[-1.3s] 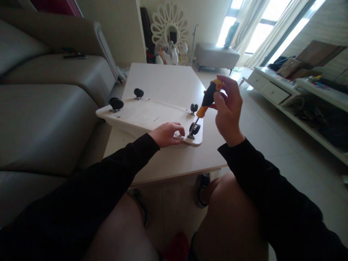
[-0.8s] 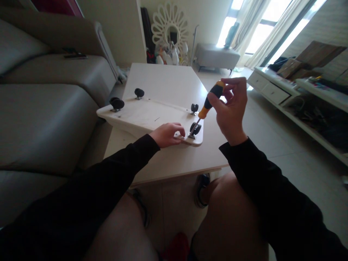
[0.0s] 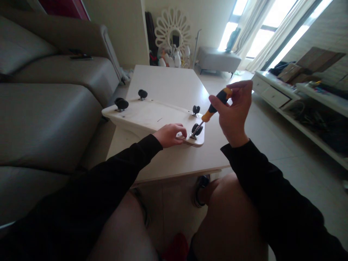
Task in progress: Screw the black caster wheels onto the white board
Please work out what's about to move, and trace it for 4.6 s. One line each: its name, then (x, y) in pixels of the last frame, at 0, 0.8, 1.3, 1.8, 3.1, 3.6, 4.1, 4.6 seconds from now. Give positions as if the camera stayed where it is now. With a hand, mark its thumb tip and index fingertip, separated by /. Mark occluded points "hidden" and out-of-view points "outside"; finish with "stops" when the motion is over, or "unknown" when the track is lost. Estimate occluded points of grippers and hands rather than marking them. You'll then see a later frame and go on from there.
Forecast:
black and yellow screwdriver: (214, 107) (210, 105) (210, 106) (212, 106) (208, 104) (210, 104) (208, 100) (199, 101)
left hand: (183, 141)/(185, 140) (182, 141)/(185, 140) (183, 141)/(185, 140) (182, 141)/(185, 140) (182, 141)/(185, 140) (183, 142)/(185, 139) (173, 123)/(172, 123) (173, 124)/(172, 123)
right hand: (212, 97)/(226, 89) (212, 96)/(223, 88) (208, 97)/(222, 88) (210, 98)/(223, 88) (214, 96)/(218, 83) (214, 98)/(224, 81) (217, 94)/(228, 76) (203, 96)/(214, 79)

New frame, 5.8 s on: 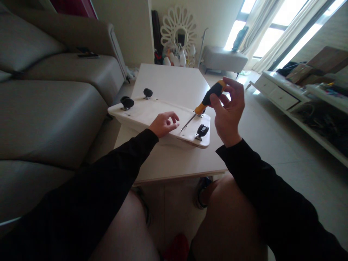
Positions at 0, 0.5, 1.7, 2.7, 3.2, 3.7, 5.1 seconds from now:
black and yellow screwdriver: (206, 102) (204, 102) (204, 103) (206, 102) (225, 105) (243, 106) (228, 106)

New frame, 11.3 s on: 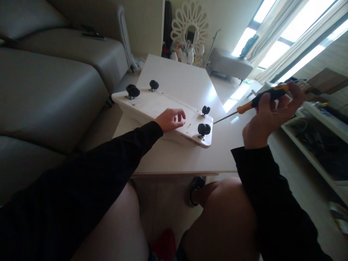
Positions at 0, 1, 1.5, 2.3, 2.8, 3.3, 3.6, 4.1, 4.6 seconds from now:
black and yellow screwdriver: (251, 104) (233, 107) (221, 104) (219, 105) (219, 105) (218, 103) stops
right hand: (260, 100)/(286, 88) (239, 100)/(261, 90) (226, 102)/(247, 91) (223, 102)/(244, 91) (223, 102)/(242, 91) (225, 100)/(240, 87) (220, 97)/(236, 81) (222, 100)/(239, 84) (223, 100)/(239, 84)

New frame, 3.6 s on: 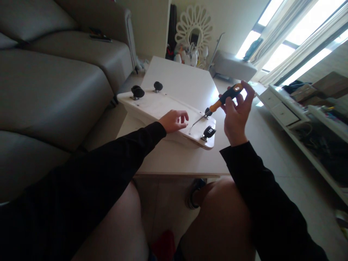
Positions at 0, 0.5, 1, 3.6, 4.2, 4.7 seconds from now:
black and yellow screwdriver: (219, 103) (221, 105) (220, 105) hidden (232, 107) (232, 107)
small metal screw: (191, 128) (191, 128) (191, 128) hidden (203, 135) (202, 135)

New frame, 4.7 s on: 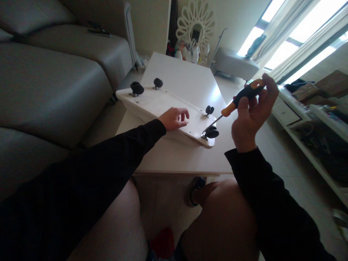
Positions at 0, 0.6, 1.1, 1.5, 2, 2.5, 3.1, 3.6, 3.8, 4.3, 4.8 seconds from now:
right hand: (240, 99)/(262, 77) (234, 100)/(252, 76) (234, 99)/(251, 77) (233, 101)/(249, 76) (235, 100)/(251, 75) (238, 96)/(254, 75) (237, 97)/(251, 75) (235, 100)/(250, 75) (233, 101)/(248, 75) (237, 98)/(253, 76) (237, 98)/(257, 74)

